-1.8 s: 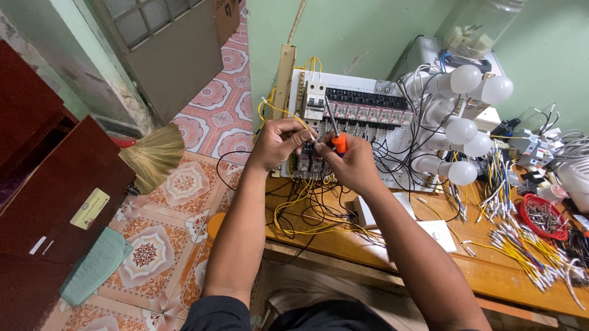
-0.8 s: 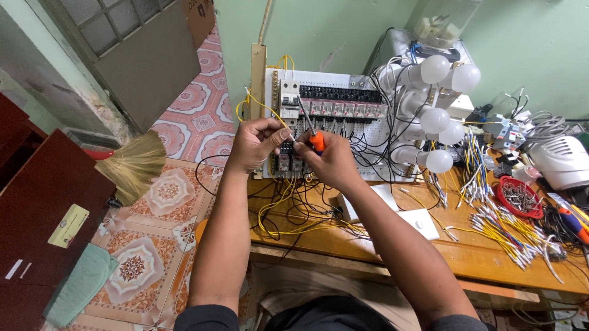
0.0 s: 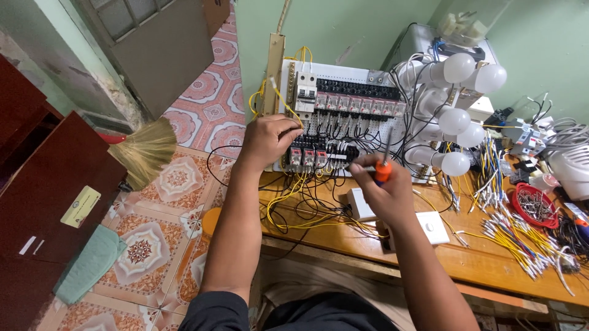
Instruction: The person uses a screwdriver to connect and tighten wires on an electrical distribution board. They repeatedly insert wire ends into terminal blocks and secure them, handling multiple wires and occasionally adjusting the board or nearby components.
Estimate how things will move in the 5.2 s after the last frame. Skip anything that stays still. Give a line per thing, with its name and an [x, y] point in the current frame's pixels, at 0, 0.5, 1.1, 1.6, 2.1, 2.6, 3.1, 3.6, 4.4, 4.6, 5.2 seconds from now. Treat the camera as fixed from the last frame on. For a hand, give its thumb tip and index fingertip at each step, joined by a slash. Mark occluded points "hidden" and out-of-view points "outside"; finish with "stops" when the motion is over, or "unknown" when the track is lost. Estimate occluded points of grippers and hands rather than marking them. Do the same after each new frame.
orange and blue screwdriver: [383, 171] [379, 252] [376, 252] [350, 199] [325, 155] [311, 151] [300, 158] [294, 166] [296, 161] [299, 161] [345, 167]
short yellow wire with white ends: [287, 107] [302, 107] [291, 125] [287, 121] [276, 116] [282, 120] [271, 120] [271, 117] [270, 127] [268, 128] [272, 125]
right hand: [353, 166]/[353, 165] [352, 245]/[350, 247] [351, 247]/[348, 239] [356, 215]/[360, 196] [328, 165]/[331, 162] [312, 166]/[309, 164] [290, 179]/[279, 174] [288, 175]/[286, 167] [293, 172]/[292, 165] [295, 171]/[296, 167] [352, 177]/[346, 179]

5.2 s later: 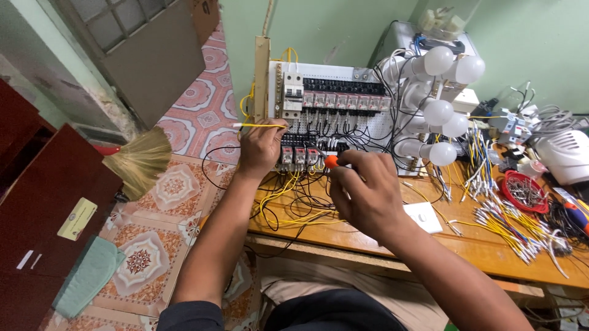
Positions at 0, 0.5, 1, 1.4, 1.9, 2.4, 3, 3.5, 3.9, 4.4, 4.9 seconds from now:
orange and blue screwdriver: [331, 162] [340, 163] [342, 177] [340, 178] [338, 179] [335, 180] [336, 182] [332, 184] [336, 181] [327, 170] [307, 144]
short yellow wire with white ends: [261, 126] [267, 126] [267, 126] [267, 127] [271, 126] [274, 116] [286, 121] [291, 131] [288, 128] stops
right hand: [339, 171]/[333, 173] [347, 172]/[345, 173] [349, 174]/[346, 176] [347, 173]/[344, 176] [342, 175]/[340, 177] [342, 176]/[340, 177] [343, 176]/[340, 178] [337, 179]/[335, 181] [338, 179]/[336, 181] [332, 175]/[329, 175] [311, 151]/[309, 152]

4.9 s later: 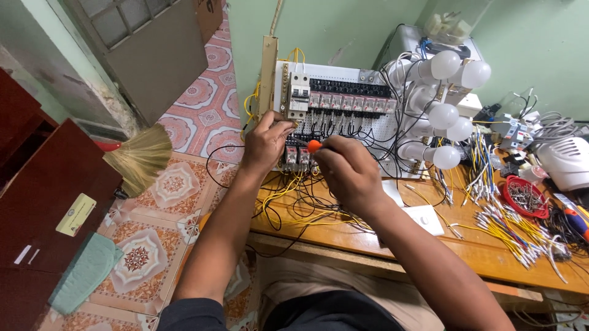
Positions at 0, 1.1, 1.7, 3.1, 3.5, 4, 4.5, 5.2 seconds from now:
orange and blue screwdriver: [314, 146] [291, 159] [292, 151] [296, 150] [289, 148] [292, 151] [306, 152] [344, 158]
short yellow wire with white ends: [294, 126] [297, 135] [300, 135] [295, 130] [297, 132] [304, 122] [305, 102] [318, 99]
right hand: [318, 153]/[316, 154] [292, 171]/[288, 161] [298, 162]/[289, 150] [297, 161]/[291, 149] [295, 163]/[294, 153] [288, 160]/[300, 156] [296, 168]/[304, 160] [344, 179]/[342, 166]

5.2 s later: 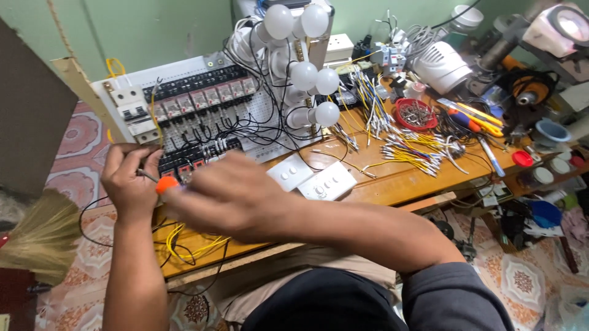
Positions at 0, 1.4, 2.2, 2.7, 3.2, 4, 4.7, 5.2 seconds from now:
orange and blue screwdriver: [167, 186] [400, 89] [416, 70] [175, 140] [133, 143] [161, 150] [159, 152] [163, 156]
short yellow wire with white ends: hidden hidden hidden hidden [107, 145] [62, 157] [64, 152] [67, 154]
left hand: [159, 148]/[150, 150] [143, 149]/[140, 152] [142, 150]/[141, 151] [140, 157]/[136, 153] [125, 157]/[129, 152] [123, 155]/[122, 152] [128, 162]/[131, 160] [130, 162]/[133, 163]
right hand: [175, 211]/[172, 194] [393, 100]/[395, 88] [387, 77]/[387, 62] [158, 162]/[162, 154] [123, 153]/[116, 151] [150, 163]/[153, 163] [143, 169]/[150, 174] [151, 165]/[156, 164]

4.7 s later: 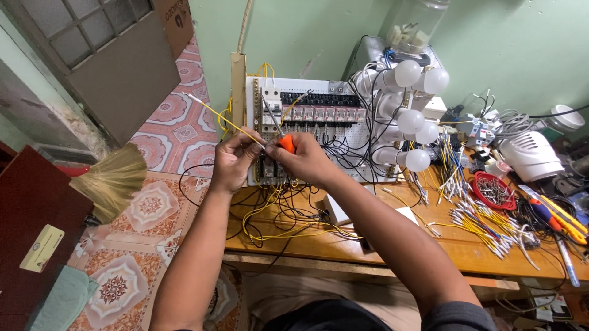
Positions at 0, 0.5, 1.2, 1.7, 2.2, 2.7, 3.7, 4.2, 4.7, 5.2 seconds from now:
orange and blue screwdriver: [286, 143] [284, 147] [286, 146] [316, 151] [306, 160] [292, 172] [263, 181] stops
short yellow wire with white ends: [225, 120] [224, 121] [227, 125] [258, 127] [267, 136] [262, 129] stops
right hand: [270, 151]/[272, 158] [273, 151]/[276, 152] [276, 149]/[276, 150] [301, 156]/[300, 154] [313, 176]/[315, 163] [292, 186]/[291, 180] [259, 195]/[260, 189] [261, 188]/[246, 180] [261, 187]/[260, 181] [267, 186]/[258, 181]

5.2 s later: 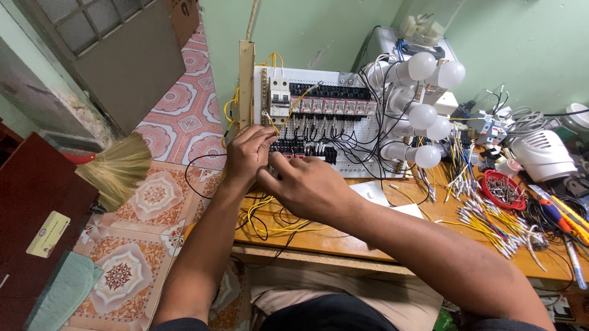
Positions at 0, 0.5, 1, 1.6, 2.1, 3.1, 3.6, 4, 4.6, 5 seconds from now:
orange and blue screwdriver: [272, 171] [273, 171] [319, 162] [317, 167] [316, 168] [309, 172] [309, 172] [313, 165] [285, 170] [270, 175]
short yellow wire with white ends: [272, 124] [275, 119] [275, 105] [282, 116] [288, 115] [286, 119] [284, 121] [284, 118] [283, 113] [283, 113]
right hand: [276, 180]/[267, 174] [277, 180]/[269, 177] [326, 172]/[327, 174] [323, 179]/[323, 179] [322, 182]/[322, 181] [317, 184]/[316, 184] [318, 183]/[316, 183] [319, 176]/[317, 177] [283, 182]/[283, 183] [270, 181]/[265, 181]

